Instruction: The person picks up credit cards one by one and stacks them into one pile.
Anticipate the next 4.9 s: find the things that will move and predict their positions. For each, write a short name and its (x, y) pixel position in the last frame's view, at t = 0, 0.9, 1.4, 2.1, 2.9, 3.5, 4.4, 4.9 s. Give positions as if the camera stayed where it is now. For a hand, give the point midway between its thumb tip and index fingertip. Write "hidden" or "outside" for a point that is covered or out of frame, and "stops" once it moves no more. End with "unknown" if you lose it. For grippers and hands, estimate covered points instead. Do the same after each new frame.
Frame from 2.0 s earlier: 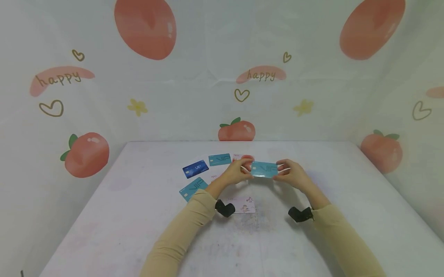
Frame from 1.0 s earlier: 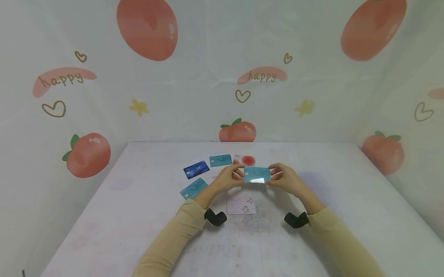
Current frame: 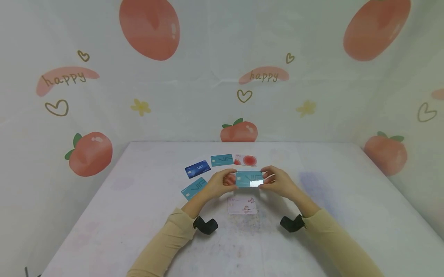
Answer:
teal VIP card: (249, 179) (243, 185) (241, 188) (240, 191) (241, 196) (242, 199) (242, 203) (242, 204)
left hand: (235, 180) (230, 185) (228, 189) (227, 193) (227, 198) (227, 201) (228, 206) (228, 206)
right hand: (258, 180) (253, 186) (251, 189) (251, 193) (252, 198) (252, 202) (252, 207) (253, 208)

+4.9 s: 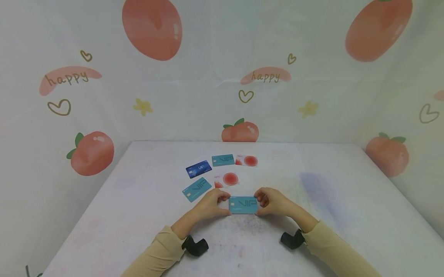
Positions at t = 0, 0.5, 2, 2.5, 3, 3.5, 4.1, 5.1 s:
left hand: (229, 207) (229, 207) (224, 199) (216, 190) (211, 182) stops
right hand: (254, 208) (254, 209) (253, 200) (247, 190) (240, 178) (235, 176) stops

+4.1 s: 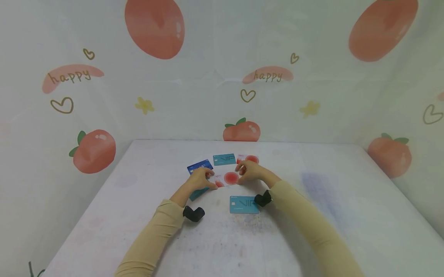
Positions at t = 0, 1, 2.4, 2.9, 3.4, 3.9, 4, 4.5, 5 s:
white card with red circles: (227, 178) (228, 178) (235, 176) (237, 178) (238, 181) (240, 185) (240, 186) (241, 189) (242, 192)
left hand: (213, 182) (215, 181) (223, 178) (223, 181) (225, 183) (226, 187) (226, 187) (227, 191) (228, 194)
right hand: (235, 178) (235, 177) (244, 177) (246, 178) (248, 181) (250, 186) (250, 186) (251, 190) (252, 194)

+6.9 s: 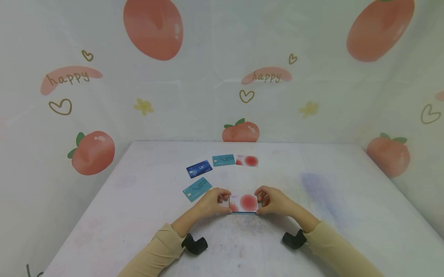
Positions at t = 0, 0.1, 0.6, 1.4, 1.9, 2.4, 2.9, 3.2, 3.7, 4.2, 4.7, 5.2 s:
left hand: (230, 205) (230, 205) (230, 206) (230, 206) (230, 206) (230, 207) (229, 205) (227, 201) (227, 194) (225, 184) (223, 175) (226, 169)
right hand: (254, 206) (255, 206) (254, 207) (255, 208) (254, 208) (255, 208) (254, 208) (254, 206) (254, 198) (255, 187) (259, 179) (259, 170)

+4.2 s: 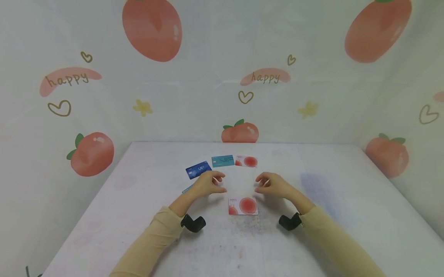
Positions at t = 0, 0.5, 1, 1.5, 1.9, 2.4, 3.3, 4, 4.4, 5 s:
left hand: (224, 185) (223, 176) (225, 170) (230, 165) (233, 162) (236, 159) (238, 160) (237, 157) (236, 155) (240, 156)
right hand: (254, 188) (258, 180) (258, 171) (257, 167) (255, 164) (255, 163) (254, 162) (255, 162) stops

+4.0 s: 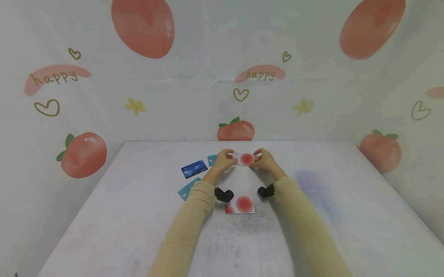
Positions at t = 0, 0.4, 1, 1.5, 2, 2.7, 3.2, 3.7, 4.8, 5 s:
white card with red circles: (243, 158) (243, 158) (245, 158) (246, 159) (246, 160) (245, 163) (243, 165) (242, 167) (240, 171) (239, 172)
left hand: (233, 155) (232, 154) (236, 155) (235, 158) (234, 160) (232, 163) (230, 165) (229, 168) (227, 172) (226, 173)
right hand: (251, 160) (251, 160) (254, 160) (255, 161) (255, 161) (253, 164) (252, 166) (251, 167) (249, 172) (248, 173)

